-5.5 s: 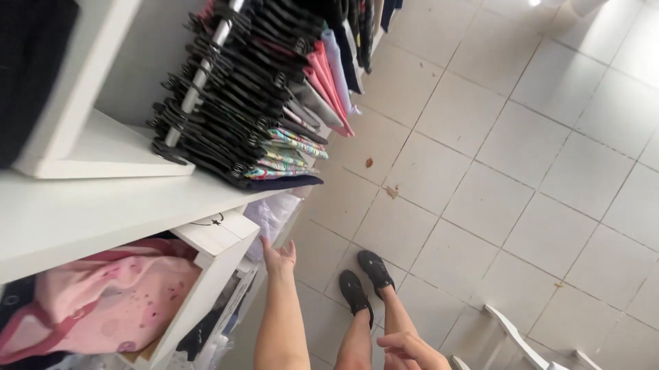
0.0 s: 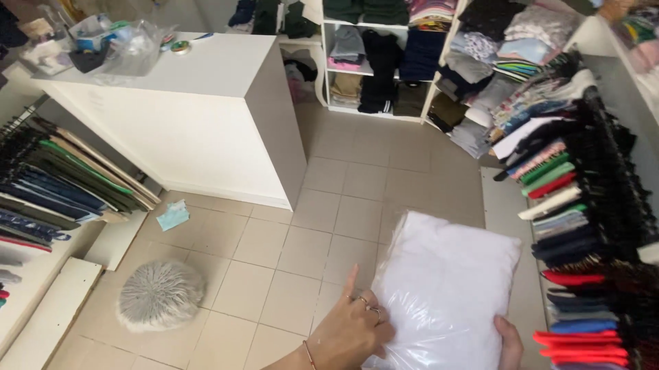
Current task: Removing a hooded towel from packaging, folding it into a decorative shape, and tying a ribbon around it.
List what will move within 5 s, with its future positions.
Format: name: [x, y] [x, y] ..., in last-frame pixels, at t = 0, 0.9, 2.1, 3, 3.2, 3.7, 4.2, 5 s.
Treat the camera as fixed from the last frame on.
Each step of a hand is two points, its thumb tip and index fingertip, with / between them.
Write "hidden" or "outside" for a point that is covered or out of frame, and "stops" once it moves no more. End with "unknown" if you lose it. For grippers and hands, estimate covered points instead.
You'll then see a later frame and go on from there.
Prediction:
white hooded towel with lilac hood: [445, 293] [407, 98] [226, 57] [212, 43] [199, 17] [199, 17] [199, 17] [203, 24]
clear plastic packaging bag: [438, 296] [388, 63] [224, 63] [211, 36] [208, 38] [205, 31] [203, 28] [206, 38]
left hand: [388, 351]/[379, 331] [338, 27]/[336, 35] [180, 54]/[174, 56] [227, 67]/[229, 68] [227, 66]/[230, 68] [226, 58]/[228, 63] [226, 58]/[228, 63] [205, 66]/[203, 71]

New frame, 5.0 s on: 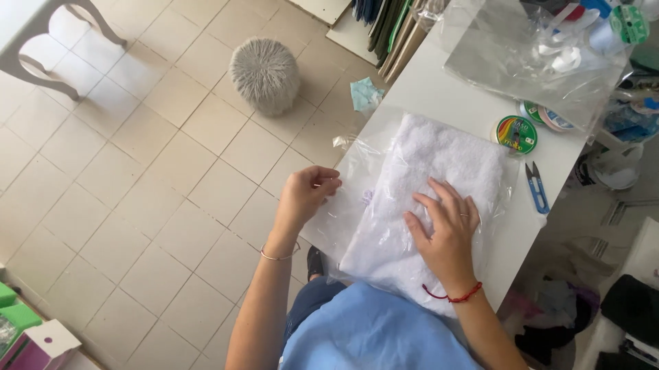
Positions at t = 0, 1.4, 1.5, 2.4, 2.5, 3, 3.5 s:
white hooded towel with lilac hood: [424, 211] [419, 202] [419, 201] [416, 190] [415, 191] [400, 193] [390, 199]
clear plastic packaging bag: [412, 206] [398, 198] [398, 197] [400, 183] [401, 183] [389, 192] [375, 197]
left hand: [339, 185]/[337, 178] [354, 255]/[333, 273] [346, 248]/[322, 245] [370, 268]/[355, 267] [364, 278]/[349, 278] [355, 268]/[348, 261] [342, 279]/[357, 279]
right hand: [405, 212]/[414, 196] [466, 146]/[484, 144] [467, 143]/[483, 143] [342, 210]/[360, 166] [342, 207]/[360, 162] [458, 143]/[472, 133] [462, 160]/[472, 155]

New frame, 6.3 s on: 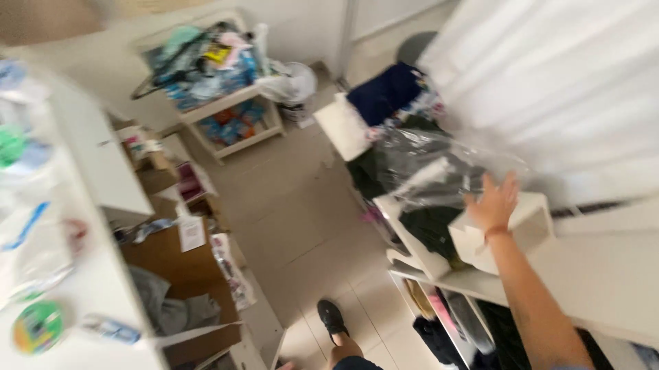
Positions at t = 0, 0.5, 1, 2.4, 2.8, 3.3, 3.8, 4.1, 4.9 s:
clear plastic packaging bag: [448, 170] [415, 172] stops
right hand: [467, 197]/[483, 179] outside outside outside outside outside outside outside outside

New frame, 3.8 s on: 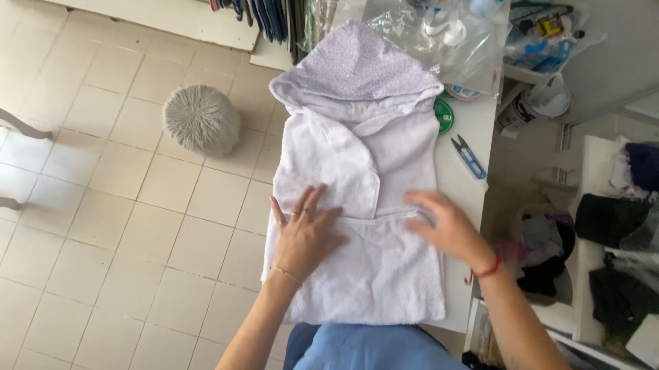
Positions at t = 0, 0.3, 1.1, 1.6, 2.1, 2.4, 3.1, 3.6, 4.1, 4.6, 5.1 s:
white hooded towel with lilac hood: [357, 190] [361, 202] [363, 208] [362, 208] [379, 269] [392, 241] [364, 219] [368, 206] [362, 222] [358, 203] [367, 198]
left hand: [344, 240]/[340, 212] [350, 252]/[341, 237] [351, 255]/[348, 238] [355, 264]/[349, 234] outside outside [322, 333]/[321, 334] [294, 349]/[290, 352] outside [316, 320]/[308, 325] [360, 267]/[355, 263]
right hand: [404, 223]/[405, 196] [406, 249]/[407, 226] [412, 253]/[413, 235] [419, 269]/[421, 263] outside [512, 348]/[488, 341] [387, 146]/[369, 141] [329, 129]/[318, 138] [327, 94]/[327, 84] [338, 140]/[332, 131] [402, 114]/[404, 109]

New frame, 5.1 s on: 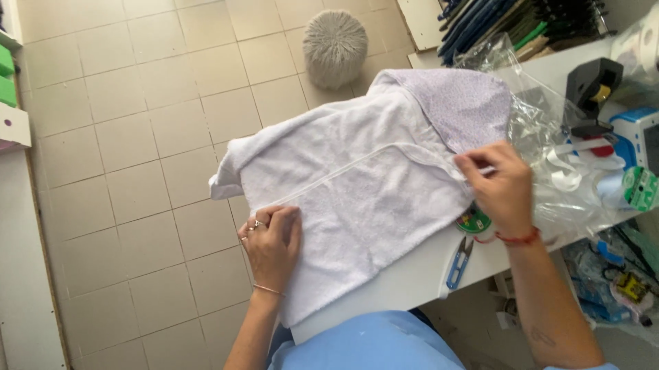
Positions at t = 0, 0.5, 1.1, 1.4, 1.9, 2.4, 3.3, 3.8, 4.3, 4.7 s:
white hooded towel with lilac hood: [360, 185] [369, 179] [367, 183] [358, 180] [356, 193] [319, 205] [336, 181] [343, 173] [364, 174] [360, 180]
left hand: [296, 218]/[297, 211] [399, 170]/[396, 161] [336, 136]/[335, 138] [218, 253]/[203, 212] [259, 245]/[251, 230] [129, 320]/[120, 327] [200, 243]/[200, 240] [245, 219]/[245, 204] [291, 295]/[279, 286] [281, 301]/[273, 294]
right hand: [457, 162]/[463, 161] [501, 272]/[509, 246] [442, 149]/[436, 146] [426, 157]/[425, 142] [483, 226]/[469, 222] [469, 117]/[460, 116] [416, 137]/[417, 132] [359, 148]/[361, 149] [458, 188]/[476, 155] [480, 182]/[478, 170]

